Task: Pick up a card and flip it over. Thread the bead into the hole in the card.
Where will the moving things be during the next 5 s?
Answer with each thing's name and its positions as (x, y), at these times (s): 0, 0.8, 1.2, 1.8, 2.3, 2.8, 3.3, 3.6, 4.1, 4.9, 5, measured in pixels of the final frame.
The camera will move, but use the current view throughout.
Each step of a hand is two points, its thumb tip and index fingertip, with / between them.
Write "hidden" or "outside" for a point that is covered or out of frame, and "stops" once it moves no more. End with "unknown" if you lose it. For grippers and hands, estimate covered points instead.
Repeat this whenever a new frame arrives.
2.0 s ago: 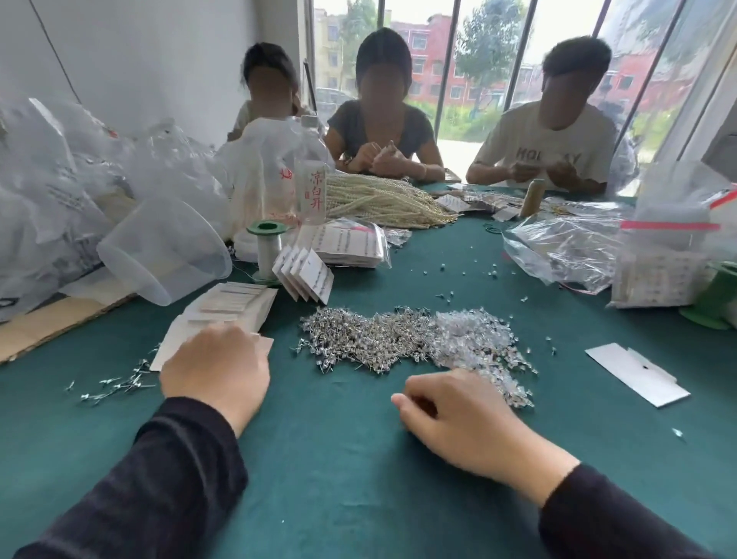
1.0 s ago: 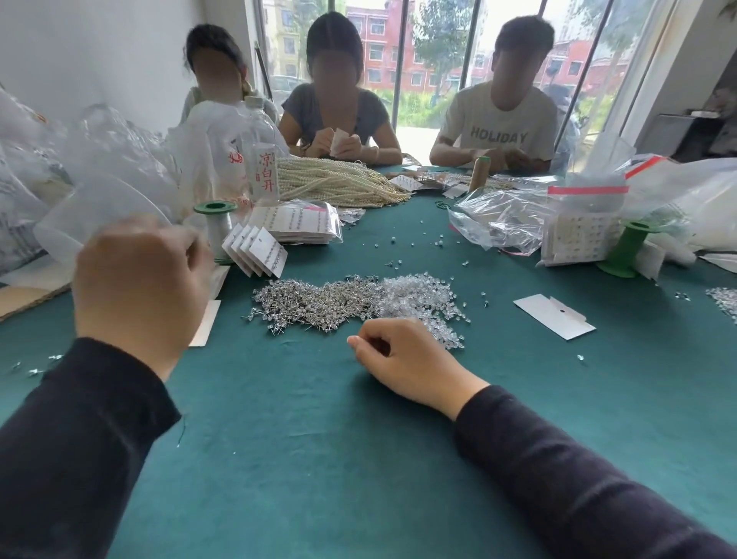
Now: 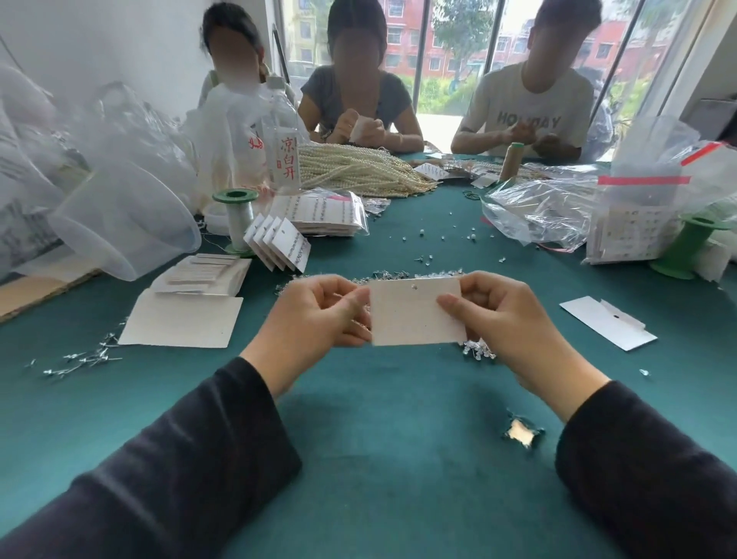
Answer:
white perforated earring card: (417, 311) (448, 290) (438, 292) (441, 293) (446, 292) (431, 283) (448, 282) (450, 281) (441, 288) (416, 286) (415, 287)
left hand: (363, 293)/(364, 301) (373, 280)/(378, 280) (399, 286)/(409, 279) (399, 291)/(404, 287) (426, 306)/(415, 290) (398, 300)/(401, 308) (424, 310)/(428, 313) (428, 314)/(431, 321) (429, 322)/(432, 334) (410, 314)/(413, 319) (410, 312)/(414, 320)
right hand: (437, 296)/(438, 300) (472, 276)/(471, 283) (461, 278)/(461, 286) (461, 277)/(461, 283) (463, 276)/(466, 282) (489, 276)/(485, 294) (446, 303)/(435, 291) (445, 299)/(439, 283) (436, 306)/(433, 289) (466, 313)/(463, 318) (465, 312)/(462, 319)

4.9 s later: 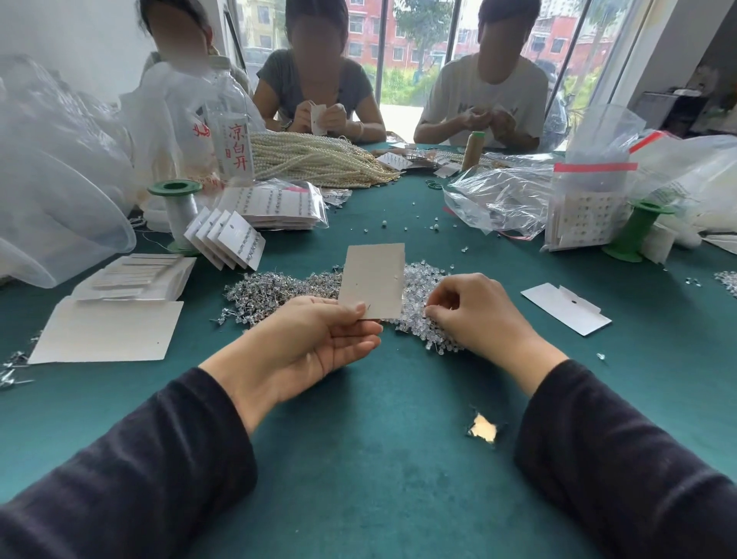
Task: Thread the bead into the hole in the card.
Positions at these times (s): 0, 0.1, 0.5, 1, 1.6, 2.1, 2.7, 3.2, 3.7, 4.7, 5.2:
white perforated earring card: (372, 281) (371, 282) (374, 283) (374, 285) (373, 287) (369, 291) (376, 290) (376, 288) (376, 290) (415, 252) (429, 277)
left hand: (369, 310)/(371, 316) (369, 309)/(373, 317) (372, 307)/(375, 318) (371, 306)/(375, 324) (374, 306)/(378, 322) (371, 312)/(376, 321) (372, 313)/(379, 324) (373, 313)/(380, 323) (372, 314)/(380, 331) (364, 257)/(367, 299) (350, 300)/(328, 278)
right hand: (429, 305)/(426, 311) (428, 305)/(425, 312) (426, 303)/(417, 311) (431, 280)/(429, 282) (383, 306)/(378, 311) (379, 312)/(376, 317) (379, 314)/(376, 320) (378, 317)/(377, 320) (378, 320)/(377, 323) (407, 276)/(408, 282) (442, 249)/(447, 252)

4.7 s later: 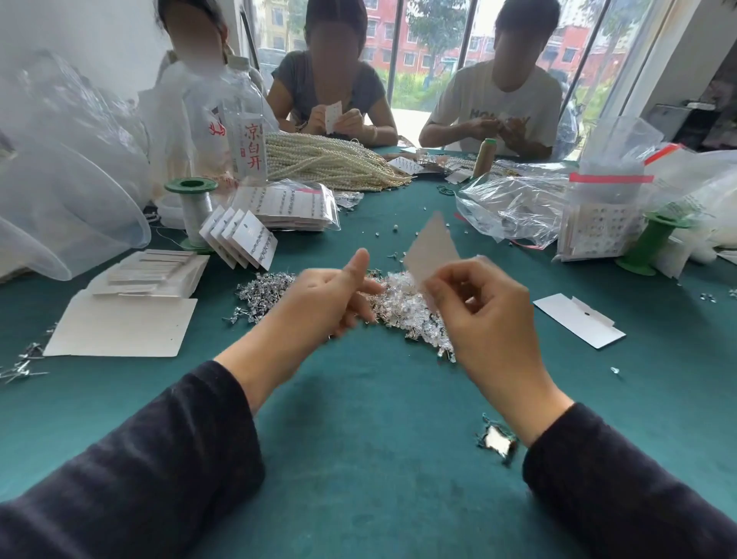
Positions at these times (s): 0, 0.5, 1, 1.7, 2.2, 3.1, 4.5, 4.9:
white perforated earring card: (432, 258) (446, 284) (439, 294) (433, 299) (418, 308) (409, 311) (385, 340) (388, 340)
left hand: (380, 261)/(381, 303) (362, 304)/(341, 280) (360, 291)/(370, 293) (368, 280)/(363, 279) (409, 285)/(408, 293) (430, 293)/(414, 293) (378, 319)/(380, 320) (384, 319)/(382, 321)
right hand: (423, 281)/(425, 288) (460, 257)/(466, 259) (451, 265)/(458, 263) (443, 272)/(439, 260) (440, 277)/(401, 269) (425, 294)/(395, 284) (440, 294)/(434, 295) (410, 301)/(408, 303)

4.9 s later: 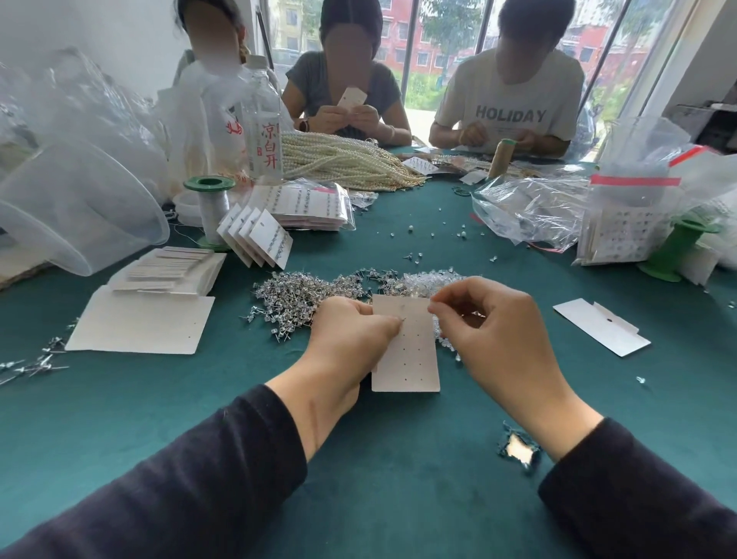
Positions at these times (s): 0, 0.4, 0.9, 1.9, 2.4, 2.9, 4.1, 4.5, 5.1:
white perforated earring card: (405, 343) (402, 346) (404, 348) (473, 285) (476, 304) (467, 313) (373, 284) (382, 300) (394, 309)
left hand: (401, 322)/(400, 323) (398, 328)/(401, 330) (392, 331)/(398, 316) (383, 305)/(367, 277) (373, 276)/(366, 281) (436, 287)/(435, 288) (376, 292)/(383, 283) (386, 301)/(386, 288) (397, 307)/(394, 298)
right hand: (430, 304)/(427, 306) (409, 321)/(405, 323) (410, 327)/(404, 329) (473, 275)/(474, 279) (455, 292)/(459, 274) (453, 291)/(421, 271) (455, 311)/(444, 310) (448, 320)/(443, 323) (470, 293)/(465, 295)

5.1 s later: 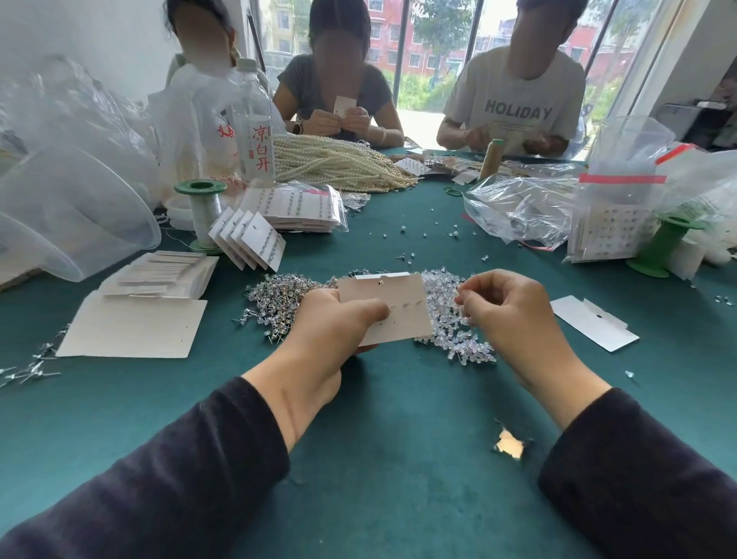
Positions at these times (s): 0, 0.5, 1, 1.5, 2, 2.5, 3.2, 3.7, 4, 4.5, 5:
white perforated earring card: (386, 309) (386, 309) (390, 312) (390, 314) (395, 316) (393, 314) (390, 313) (460, 250) (457, 275) (450, 281) (425, 294)
left hand: (389, 307)/(385, 298) (391, 311)/(389, 303) (396, 313)/(390, 304) (399, 315)/(389, 309) (396, 316)/(407, 316) (393, 310)/(401, 305) (396, 311)/(400, 308) (371, 314)/(355, 301) (366, 300)/(362, 301) (354, 278)/(355, 284) (418, 280)/(407, 257)
right hand: (461, 292)/(456, 293) (447, 290)/(448, 286) (398, 313)/(396, 315) (400, 315)/(398, 318) (398, 318)/(395, 320) (405, 314)/(403, 319) (406, 313)/(400, 319) (457, 271)/(459, 271) (449, 280)/(445, 276) (447, 290)/(437, 281) (426, 299)/(403, 279)

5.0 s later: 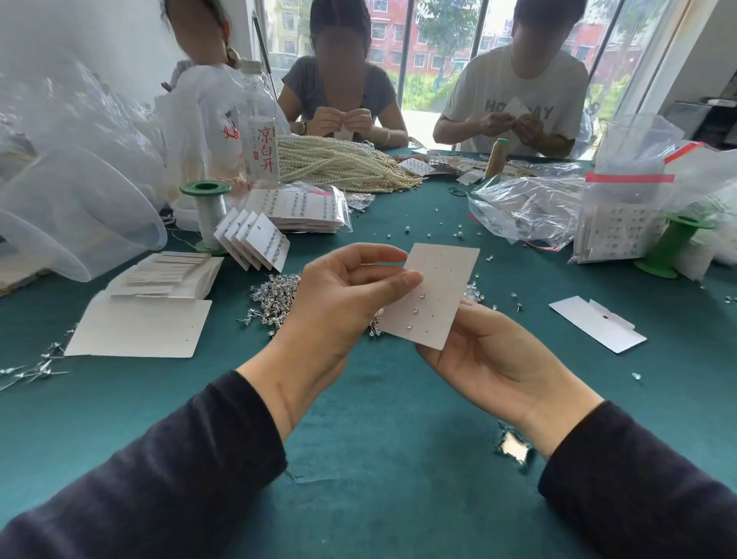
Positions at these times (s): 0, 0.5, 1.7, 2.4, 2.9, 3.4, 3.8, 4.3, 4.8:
white perforated earring card: (428, 295) (419, 301) (420, 306) (387, 307) (380, 308) (394, 319) (406, 326) stops
left hand: (421, 280)/(410, 257) (420, 279)/(408, 261) (426, 296)/(427, 322) (377, 296)/(383, 304) (372, 297)/(376, 305) (384, 306)/(387, 317) (398, 312)/(398, 326) (397, 313)/(400, 329) (400, 316)/(398, 336)
right hand: (430, 300)/(406, 280) (420, 304)/(398, 282) (427, 299)/(428, 307) (481, 278)/(462, 268) (464, 323)/(462, 333) (467, 303)/(471, 308) (462, 299)/(455, 294) (458, 299)/(455, 295) (408, 321)/(409, 323)

